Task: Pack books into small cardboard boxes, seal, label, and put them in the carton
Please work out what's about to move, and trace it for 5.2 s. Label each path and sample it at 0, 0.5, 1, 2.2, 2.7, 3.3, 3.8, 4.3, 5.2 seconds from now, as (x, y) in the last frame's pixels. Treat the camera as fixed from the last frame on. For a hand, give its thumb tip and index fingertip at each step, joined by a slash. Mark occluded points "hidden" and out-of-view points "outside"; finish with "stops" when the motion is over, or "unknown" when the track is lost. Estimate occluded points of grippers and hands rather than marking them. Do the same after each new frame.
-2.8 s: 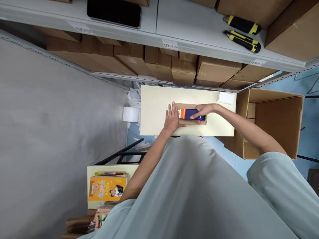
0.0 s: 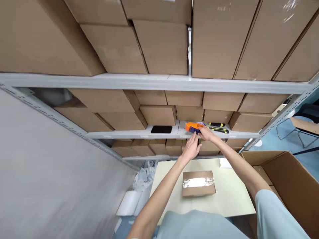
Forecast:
small flat cardboard box: (198, 183) (198, 183) (202, 178) (201, 181) (207, 170) (206, 175) stops
left hand: (201, 145)/(200, 135) (196, 155)/(195, 147) (193, 182)/(182, 175) (192, 177)/(190, 177) (193, 174)/(194, 172) (194, 177)/(192, 175) (225, 165)/(224, 160) stops
right hand: (200, 134)/(198, 132) (200, 131)/(197, 125) (216, 173)/(216, 165) unknown

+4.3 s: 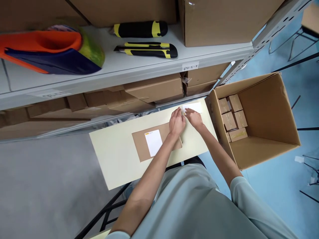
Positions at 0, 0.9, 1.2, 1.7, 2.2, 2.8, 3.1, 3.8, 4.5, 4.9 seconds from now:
white shipping label: (193, 107) (193, 108) (192, 109) (206, 106) (209, 109) (209, 109) (210, 109) (202, 132) (149, 175) (165, 178)
left hand: (184, 116)/(183, 108) (184, 118)/(185, 109) (183, 120)/(185, 111) (194, 119)/(198, 107) (194, 118)/(200, 108) (196, 122)/(200, 109) (196, 121)/(199, 108) (192, 123)/(197, 126) (150, 178)/(156, 166) (156, 187)/(157, 177)
right hand: (186, 115)/(182, 114) (186, 115)/(183, 115) (191, 111)/(189, 109) (212, 106)/(211, 108) (215, 112)/(213, 115) (216, 111)/(214, 114) (217, 111)/(215, 114) (204, 138)/(202, 135) (166, 174)/(168, 170) (176, 164)/(177, 150)

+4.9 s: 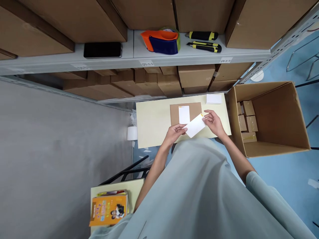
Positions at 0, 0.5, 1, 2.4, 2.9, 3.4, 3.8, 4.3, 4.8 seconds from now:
white shipping label: (195, 125) (201, 124) (202, 122) (162, 128) (146, 127) (152, 131) (163, 116) (179, 117) (185, 122)
label backing paper: hidden hidden hidden (155, 125) (100, 123) (95, 109) hidden hidden hidden
left hand: (189, 129)/(186, 128) (192, 133)/(190, 134) (194, 132)/(192, 133) (149, 132)/(152, 133) (95, 128)/(97, 128) (105, 108)/(106, 108) (153, 123)/(161, 123) (176, 115)/(174, 120) (180, 121)/(180, 124)
right hand: (203, 119)/(203, 113) (206, 113)/(208, 108) (208, 111)/(208, 106) (171, 126)/(174, 128) (152, 129)/(156, 132) (156, 133)/(160, 135) (164, 131)/(163, 132) (182, 132)/(182, 133) (190, 119)/(192, 122)

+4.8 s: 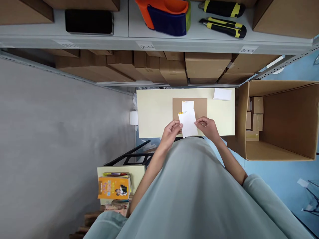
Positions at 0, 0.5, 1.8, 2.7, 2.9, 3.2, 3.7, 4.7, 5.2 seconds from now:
white shipping label: (188, 123) (173, 123) (188, 111) (188, 111) (188, 111) (188, 111) (188, 111) (188, 113) (183, 108)
left hand: (183, 124)/(182, 125) (175, 122)/(176, 120) (182, 109)/(183, 112) (183, 117)/(182, 113) (182, 122)/(181, 116) (186, 113)/(182, 114) (185, 111)/(181, 113) (174, 119)/(173, 114) (170, 117)/(172, 111)
right hand: (194, 122)/(196, 124) (181, 129)/(180, 133) (194, 110)/(193, 113) (192, 116)/(194, 114) (193, 121)/(195, 117) (190, 114)/(195, 116) (192, 110)/(195, 114) (203, 122)/(206, 119) (199, 116)/(201, 115)

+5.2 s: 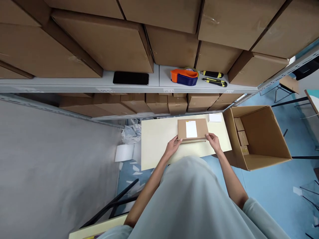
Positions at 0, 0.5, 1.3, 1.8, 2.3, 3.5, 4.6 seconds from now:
orange and blue tape dispenser: (185, 77) (185, 77) (180, 76) (200, 114) (206, 130) (199, 144) (218, 143)
left hand: (182, 139)/(181, 134) (176, 129)/(173, 124) (182, 93)/(181, 82) (195, 124)/(195, 120) (198, 137)/(199, 136) (191, 141)/(192, 143) (196, 147)/(194, 148)
right hand: (206, 134)/(205, 134) (200, 127)/(202, 123) (179, 82)/(182, 77) (198, 116)/(193, 117) (202, 133)/(200, 134) (196, 154)/(199, 147) (218, 150)/(218, 145)

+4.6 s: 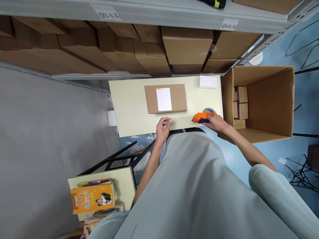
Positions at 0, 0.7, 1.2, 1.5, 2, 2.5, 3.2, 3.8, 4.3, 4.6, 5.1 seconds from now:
orange and blue tape dispenser: (204, 117) (200, 107) (200, 107) (199, 107) (191, 115) (189, 115) (208, 113) (198, 108) (191, 121) (195, 127) (210, 108)
small flat cardboard box: (165, 98) (165, 98) (165, 98) (163, 95) (164, 93) (165, 93) (170, 94) (172, 96) (177, 106) stops
white shipping label: (164, 99) (164, 99) (164, 99) (161, 96) (160, 93) (162, 91) (167, 92) (171, 94) (177, 101) stops
left hand: (172, 119)/(170, 121) (172, 112)/(171, 112) (177, 111)/(175, 111) (168, 100)/(170, 103) (165, 103)/(164, 105) (167, 86)/(155, 84) (175, 94)/(165, 86) (178, 96)/(170, 87) (182, 98)/(172, 90) stops
right hand: (203, 124)/(205, 119) (197, 113)/(201, 106) (197, 114)/(201, 108) (197, 114)/(200, 107) (190, 121)/(191, 116) (188, 121)/(189, 116) (207, 119)/(210, 114) (200, 112)/(200, 108) (194, 124)/(191, 121) (196, 132)/(197, 126) (209, 114)/(211, 109)

